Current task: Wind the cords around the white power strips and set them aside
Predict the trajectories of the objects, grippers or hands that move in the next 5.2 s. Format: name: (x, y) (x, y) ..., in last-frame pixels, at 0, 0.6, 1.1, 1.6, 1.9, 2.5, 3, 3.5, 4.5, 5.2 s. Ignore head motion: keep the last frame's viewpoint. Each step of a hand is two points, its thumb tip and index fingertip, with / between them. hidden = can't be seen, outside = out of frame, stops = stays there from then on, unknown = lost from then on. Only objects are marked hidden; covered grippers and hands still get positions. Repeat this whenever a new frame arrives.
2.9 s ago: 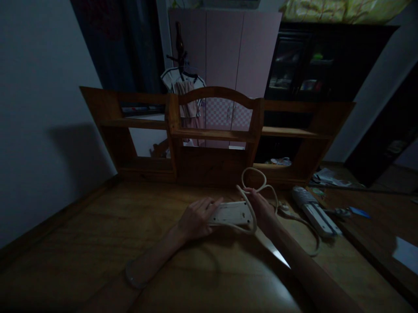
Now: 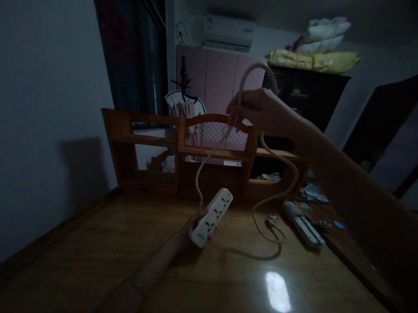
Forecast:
white power strip with cream cord: (212, 217) (208, 215) (216, 220) (222, 218) (222, 221) (220, 221) (219, 222) (220, 223) (224, 257) (213, 246)
right hand: (230, 112)/(229, 116) (259, 173)/(259, 175) (245, 208)/(242, 195) (248, 216)/(242, 204) (249, 217)/(240, 207) (245, 220)/(242, 208) (245, 221)/(241, 209) (247, 219)/(241, 206) (233, 230)/(233, 228) unknown

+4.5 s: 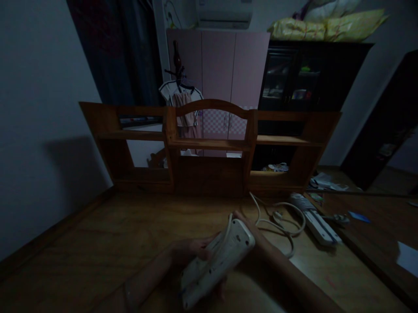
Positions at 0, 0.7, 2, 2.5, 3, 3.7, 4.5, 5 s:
white power strip with cream cord: (217, 263) (203, 252) (200, 223) (219, 238) (219, 229) (195, 205) (168, 190) (171, 195)
left hand: (211, 259)/(231, 262) (213, 230)/(224, 227) (208, 226)/(223, 213) (222, 244)/(237, 240) (217, 236)/(222, 216) (200, 209)/(198, 189) (181, 192)/(159, 181) (186, 197)/(166, 185)

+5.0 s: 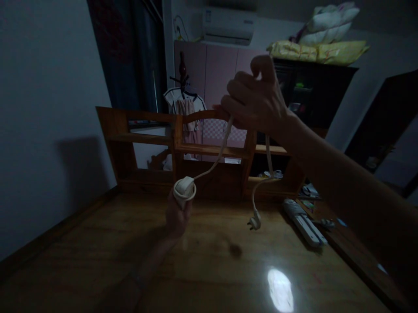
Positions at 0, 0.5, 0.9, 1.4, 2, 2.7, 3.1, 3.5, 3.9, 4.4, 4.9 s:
white power strip with cream cord: (184, 195) (185, 195) (204, 206) (220, 223) (208, 209) (217, 216) (217, 218) (218, 216) (216, 219) (209, 217) (201, 218)
left hand: (191, 198)/(174, 186) (193, 199)/(179, 188) (207, 213)/(203, 202) (218, 232)/(221, 215) (213, 216)/(208, 202) (220, 224)/(221, 208) (221, 226)/(221, 205) (222, 224)/(222, 203) (218, 229)/(221, 211) (212, 225)/(215, 206) (201, 222)/(214, 207)
right hand: (221, 114)/(227, 105) (258, 161)/(259, 159) (250, 196)/(241, 178) (225, 207)/(217, 196) (236, 216)/(231, 216) (223, 225)/(229, 221) (226, 227)/(229, 224) (226, 224)/(233, 232) (225, 224)/(233, 236) (221, 226)/(226, 233) (222, 230)/(224, 231)

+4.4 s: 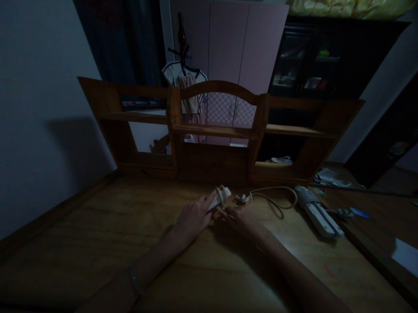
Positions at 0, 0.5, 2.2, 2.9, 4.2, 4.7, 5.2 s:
white power strip with cream cord: (210, 203) (202, 203) (220, 210) (198, 197) (229, 234) (229, 236) (216, 205)
left hand: (213, 211)/(217, 191) (202, 207)/(216, 192) (221, 215)/(223, 194) (198, 203)/(205, 182) (227, 240)/(236, 235) (227, 242)/(241, 236) (217, 212)/(217, 193)
right hand: (223, 212)/(229, 219) (224, 216)/(227, 218) (232, 203)/(231, 215) (223, 217)/(226, 218) (230, 206)/(238, 220) (231, 211)/(226, 213) (234, 211)/(227, 214)

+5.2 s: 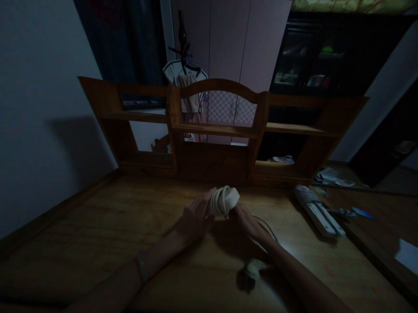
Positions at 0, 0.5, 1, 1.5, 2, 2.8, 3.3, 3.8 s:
white power strip with cream cord: (216, 204) (195, 184) (197, 190) (205, 200) (209, 209) (220, 228) (229, 241) (227, 229)
left hand: (216, 211)/(216, 192) (199, 191)/(192, 174) (200, 195)/(199, 176) (202, 206)/(212, 184) (212, 214)/(218, 194) (224, 228)/(228, 224) (230, 240)/(231, 239) (224, 228)/(234, 218)
right hand: (233, 211)/(226, 213) (233, 210)/(231, 210) (224, 220)/(225, 219) (221, 223)/(226, 222) (229, 217)/(233, 213) (237, 225)/(244, 219) (228, 218)/(240, 217) (232, 207)/(235, 220)

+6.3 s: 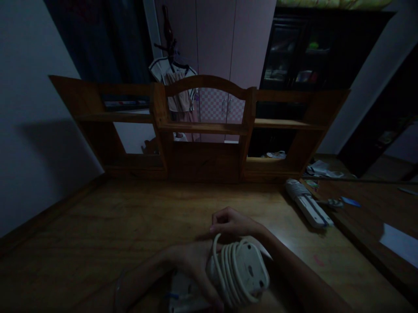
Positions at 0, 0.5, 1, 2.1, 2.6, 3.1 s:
white power strip with cream cord: (221, 278) (210, 234) (202, 216) (208, 217) (205, 216) (199, 210)
left hand: outside/(247, 267) (222, 228)/(225, 222) (213, 208)/(213, 204) (211, 203)/(213, 197) (207, 200)/(211, 197) unknown
right hand: (211, 232)/(217, 233) (220, 208)/(219, 211) unknown

